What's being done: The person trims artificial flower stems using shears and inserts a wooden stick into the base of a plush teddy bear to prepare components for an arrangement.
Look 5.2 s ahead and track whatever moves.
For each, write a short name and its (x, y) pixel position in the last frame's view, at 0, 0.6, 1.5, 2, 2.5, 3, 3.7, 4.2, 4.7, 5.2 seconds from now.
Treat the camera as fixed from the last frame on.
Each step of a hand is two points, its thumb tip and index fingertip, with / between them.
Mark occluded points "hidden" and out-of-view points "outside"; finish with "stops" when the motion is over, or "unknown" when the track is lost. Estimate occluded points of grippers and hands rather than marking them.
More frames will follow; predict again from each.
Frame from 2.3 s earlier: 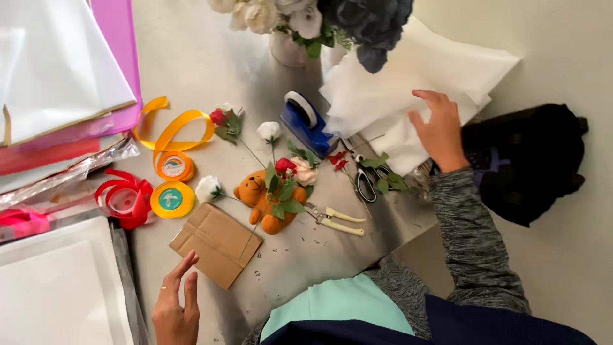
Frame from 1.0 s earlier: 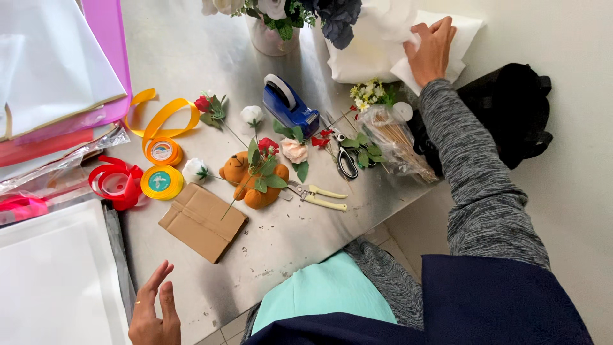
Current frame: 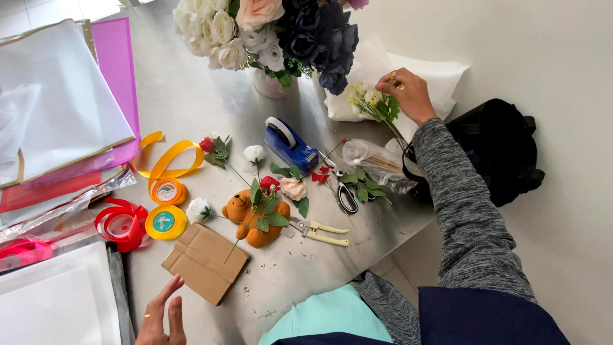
branched white and yellow flower spray: (378, 107) (370, 92) (341, 63) (269, 111) (196, 174) (193, 182) (197, 254) (207, 238) (186, 236) (180, 236)
cream-handled shears: (318, 231) (318, 231) (318, 231) (318, 231) (318, 231) (318, 231) (318, 231) (318, 231) (316, 235) (333, 236)
left hand: (175, 301)/(176, 278) (376, 139)/(353, 125) (367, 92)/(369, 87) (281, 171)/(272, 149) (207, 206)/(203, 206) (213, 233)/(209, 229) (229, 295)/(210, 295) (244, 284)/(229, 282) (230, 285)/(213, 281) (222, 285)/(207, 285)
right hand: (377, 84)/(383, 91) (381, 61)/(381, 63) (392, 138)/(393, 125) (285, 181)/(280, 174) (247, 208)/(246, 205) (246, 213)/(245, 208) (235, 258)/(235, 255) (288, 242)/(292, 231) (322, 244)/(329, 238) (339, 234)/(333, 236)

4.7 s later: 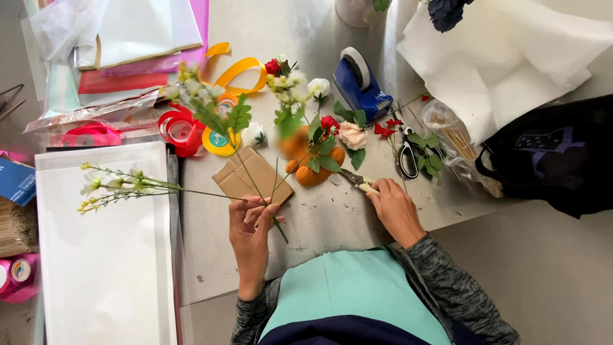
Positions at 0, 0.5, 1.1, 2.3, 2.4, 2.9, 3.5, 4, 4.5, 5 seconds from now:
branched white and yellow flower spray: (239, 149) (235, 147) (256, 111) (306, 129) (308, 129) (302, 129) (296, 132) (292, 122) (254, 105) (267, 99)
cream-handled shears: (364, 184) (386, 188) (343, 189) (304, 212) (303, 213) (296, 212) (301, 212) (311, 208) (323, 201) (314, 194)
left hand: (273, 206)/(258, 198) (266, 204)/(253, 201) (274, 195)/(263, 171) (273, 196)/(276, 182) (272, 197)/(275, 184) (271, 213)/(284, 212) (272, 212)/(281, 214) (267, 209)/(279, 208) (249, 209)/(264, 202) (255, 206)/(268, 201)
right hand: (367, 195)/(376, 191) (392, 189)/(384, 189) (348, 191)/(339, 183) (306, 215)/(296, 189) (305, 213)/(297, 190) (301, 213)/(295, 197) (301, 216)/(302, 205) (305, 208)/(317, 210) (312, 186)/(311, 210) (322, 203)/(302, 173)

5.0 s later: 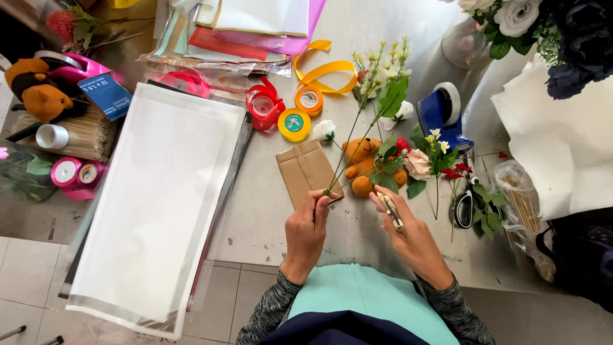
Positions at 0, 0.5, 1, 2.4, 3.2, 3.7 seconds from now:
branched white and yellow flower spray: (374, 105) (412, 110) (416, 122) (403, 126) (393, 115) (400, 111)
cream-handled shears: (388, 207) (383, 190) (369, 194) (355, 206) (380, 208) (412, 218)
left hand: (326, 197)/(335, 197) (339, 204)/(347, 209) (337, 199)/(344, 208) (334, 195)/(344, 209) (330, 188)/(336, 202) (367, 207)/(381, 209)
right hand: (385, 218)/(376, 184) (378, 193)/(379, 166) (374, 204)/(373, 175) (352, 206)/(362, 205) (369, 204)/(383, 217) (411, 231)/(426, 219)

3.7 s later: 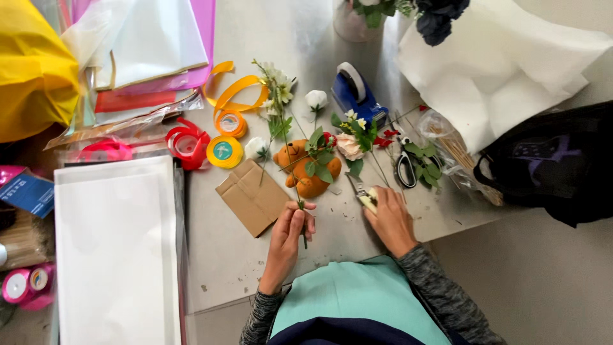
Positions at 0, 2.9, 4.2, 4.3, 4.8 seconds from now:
cream-handled shears: (366, 196) (353, 203) stops
red rose with leafy stem: (322, 153) (322, 153) (280, 135) (256, 115) (259, 103)
small white and yellow flower sprig: (360, 130) (360, 130) (344, 93) (323, 77) (297, 80)
left hand: (299, 211)/(314, 206) (301, 243)/(306, 234) (283, 181)/(291, 186) (270, 166)/(279, 169) (260, 162)/(247, 148)

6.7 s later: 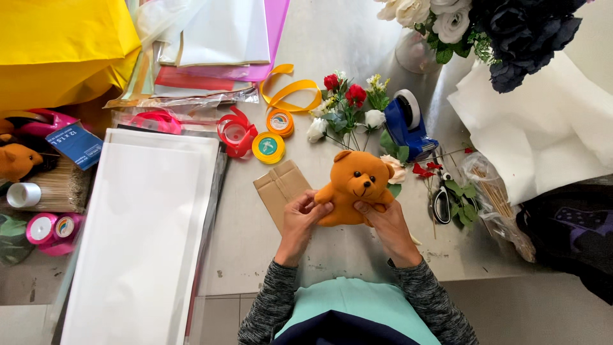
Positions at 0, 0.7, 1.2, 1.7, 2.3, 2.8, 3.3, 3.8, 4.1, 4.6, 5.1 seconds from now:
orange plush teddy bear: (353, 189) (350, 192) (333, 184) (349, 190) (349, 257) (347, 207) (346, 212) (342, 213) (338, 222) (343, 212) (337, 226)
left hand: (337, 204)/(330, 192) (357, 211)/(335, 184) (338, 199)/(315, 181) (352, 211)/(329, 183) (349, 262)/(349, 246) (337, 202)/(328, 186) (324, 199)/(326, 196) (315, 190)/(316, 183) (303, 185)/(307, 183) (309, 185)/(314, 181) (315, 188)/(317, 197)
right hand: (350, 198)/(356, 193) (364, 196)/(376, 168) (392, 205)/(385, 215) (339, 210)/(359, 157) (341, 251)/(328, 223) (375, 200)/(368, 178) (359, 202)/(366, 203) (362, 198)/(365, 196) (370, 192)/(370, 193) (369, 195)/(360, 181) (356, 200)/(358, 202)

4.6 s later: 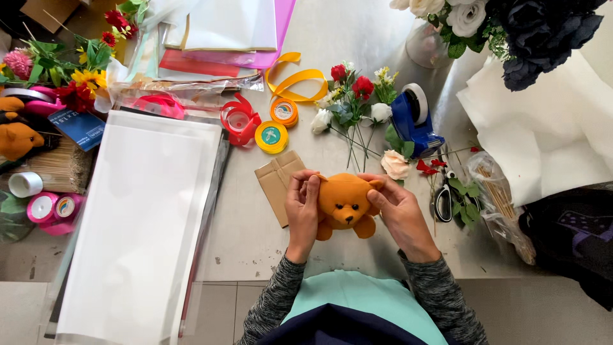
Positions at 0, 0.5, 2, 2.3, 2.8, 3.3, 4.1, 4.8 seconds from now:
orange plush teddy bear: (345, 205) (338, 219) (358, 207) (373, 212) (365, 208) (373, 200) (368, 196) (368, 197)
left hand: (312, 176)/(317, 173) (318, 180)/(320, 189) (358, 229)/(344, 196) (366, 230)/(357, 208) (361, 222)/(352, 204) (368, 213)/(359, 192) (364, 207)/(354, 188) (365, 208)/(354, 187)
right hand: (373, 189)/(364, 175) (359, 194)/(361, 196) (367, 211)/(382, 169) (396, 204)/(390, 184) (516, 219)/(511, 207) (494, 200)/(506, 195) (513, 192)/(513, 194) (490, 197)/(503, 190)

